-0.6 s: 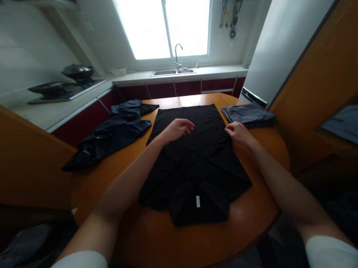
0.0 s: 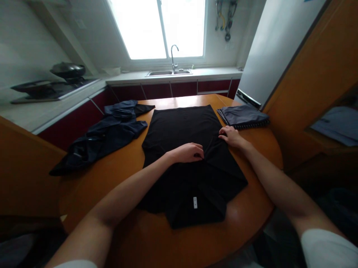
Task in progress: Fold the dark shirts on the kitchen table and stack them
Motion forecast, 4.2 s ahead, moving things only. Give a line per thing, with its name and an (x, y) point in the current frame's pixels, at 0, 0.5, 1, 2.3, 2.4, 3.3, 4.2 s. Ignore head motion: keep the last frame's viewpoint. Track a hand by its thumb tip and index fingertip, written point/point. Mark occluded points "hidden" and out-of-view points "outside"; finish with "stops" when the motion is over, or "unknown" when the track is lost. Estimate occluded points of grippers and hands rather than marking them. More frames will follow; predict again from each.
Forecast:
left hand: (203, 159)/(204, 161) (205, 156)/(213, 149) (206, 155)/(213, 148) (144, 154)/(146, 145) (142, 153)/(144, 144) (149, 151)/(152, 140) (167, 162)/(164, 148)
right hand: (220, 136)/(219, 135) (215, 140)/(216, 132) (225, 133)/(224, 128) (168, 175)/(157, 163) (168, 175)/(157, 163) (175, 154)/(168, 142) (208, 145)/(209, 135)

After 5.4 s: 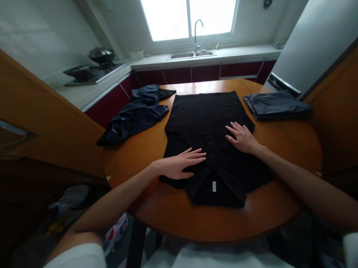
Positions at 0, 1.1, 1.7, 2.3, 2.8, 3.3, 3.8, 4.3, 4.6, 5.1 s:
black polo shirt: (209, 134) (209, 134) (209, 137) (210, 139) (209, 140) (211, 143) (213, 146) (212, 146) (212, 144) (210, 137)
left hand: (193, 174)/(210, 159) (196, 214)/(205, 180) (201, 175)/(204, 168) (203, 171)/(206, 169) (201, 172)/(199, 176) (190, 182)/(206, 177) (194, 198)/(204, 177) (192, 202)/(203, 185) (190, 194)/(199, 184) (193, 165)/(192, 169)
right hand: (226, 136)/(225, 127) (234, 203)/(223, 173) (226, 175)/(221, 168) (222, 174)/(223, 172) (224, 173)/(226, 178) (228, 189)/(221, 180) (238, 197)/(228, 177) (240, 200)/(227, 186) (240, 195)/(229, 185) (235, 162)/(231, 159)

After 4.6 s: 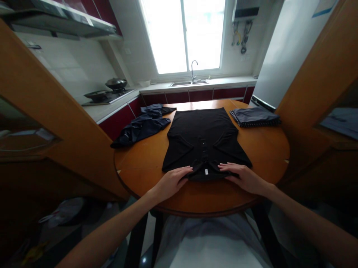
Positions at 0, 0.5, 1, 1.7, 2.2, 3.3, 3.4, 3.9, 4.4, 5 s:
left hand: (187, 178)/(194, 171) (190, 157)/(189, 162) (199, 161)/(203, 150) (202, 174)/(198, 156) (176, 173)/(177, 162) (193, 168)/(197, 152) (203, 171)/(206, 154) (196, 165)/(203, 156) (171, 166)/(185, 161) (170, 167)/(178, 163)
right hand: (226, 177)/(218, 171) (222, 153)/(220, 153) (219, 153)/(216, 148) (220, 169)/(218, 152) (233, 164)/(229, 155) (225, 161)/(217, 151) (215, 166)/(208, 152) (216, 164)/(207, 154) (243, 161)/(230, 155) (245, 163)/(235, 162)

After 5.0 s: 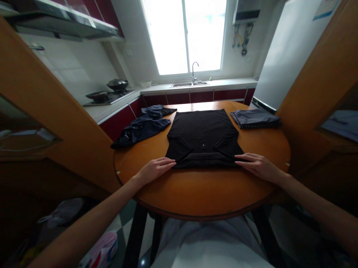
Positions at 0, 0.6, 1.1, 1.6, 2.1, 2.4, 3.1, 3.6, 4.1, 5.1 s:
black polo shirt: (204, 138) (204, 142) (205, 149) (202, 141) (201, 137) (200, 136) (200, 134) (200, 135) (201, 135) (203, 144)
left hand: (170, 168)/(177, 165) (166, 175)/(173, 171) (166, 171)/(165, 173) (177, 141)/(175, 145) (176, 135)/(176, 137) (176, 135)/(176, 137) (186, 134)/(187, 128) (185, 146)/(186, 137) (167, 157)/(172, 154) (177, 141)/(174, 143)
right hand: (245, 165)/(235, 164) (251, 170)/(242, 168) (255, 167)/(252, 168) (229, 138)/(230, 140) (225, 132)/(228, 134) (223, 130)/(226, 133) (217, 128)/(216, 123) (221, 141)/(224, 134) (237, 152)/(232, 152) (226, 135)/(228, 138)

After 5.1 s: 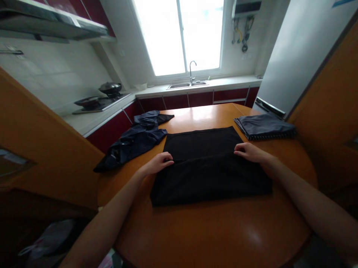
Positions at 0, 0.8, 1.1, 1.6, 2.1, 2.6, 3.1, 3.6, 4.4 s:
black polo shirt: (206, 164) (205, 162) (205, 162) (205, 162) (205, 165) (209, 166) (209, 170) (208, 173) (206, 176)
left hand: (175, 161)/(172, 163) (203, 174)/(201, 158) (178, 167)/(175, 156) (191, 187)/(189, 169) (159, 204)/(157, 196) (157, 205)/(156, 207) (169, 209)/(172, 190) (150, 212)/(166, 202) (170, 167)/(167, 168)
right hand: (234, 152)/(236, 155) (210, 169)/(207, 156) (232, 159)/(234, 149) (226, 180)/(224, 164) (275, 183)/(275, 182) (271, 191)/(272, 191) (261, 192)/(255, 178) (273, 201)/(254, 192) (240, 160)/(241, 161)

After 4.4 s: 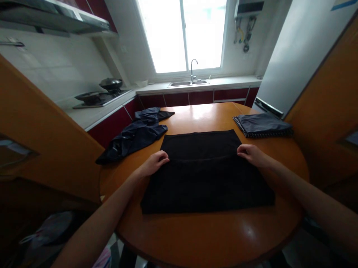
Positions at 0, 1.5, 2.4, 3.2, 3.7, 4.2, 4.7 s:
black polo shirt: (204, 169) (203, 168) (205, 173) (204, 160) stops
left hand: (169, 159)/(167, 161) (180, 198)/(183, 176) (150, 208)/(165, 201) (164, 145)/(163, 147) (169, 145)/(168, 145) (199, 154)/(198, 145) (177, 152)/(175, 143)
right hand: (237, 154)/(238, 156) (232, 189)/(225, 171) (268, 199)/(255, 192) (237, 136)/(237, 135) (231, 138)/(232, 138) (205, 152)/(204, 144) (225, 143)/(228, 135)

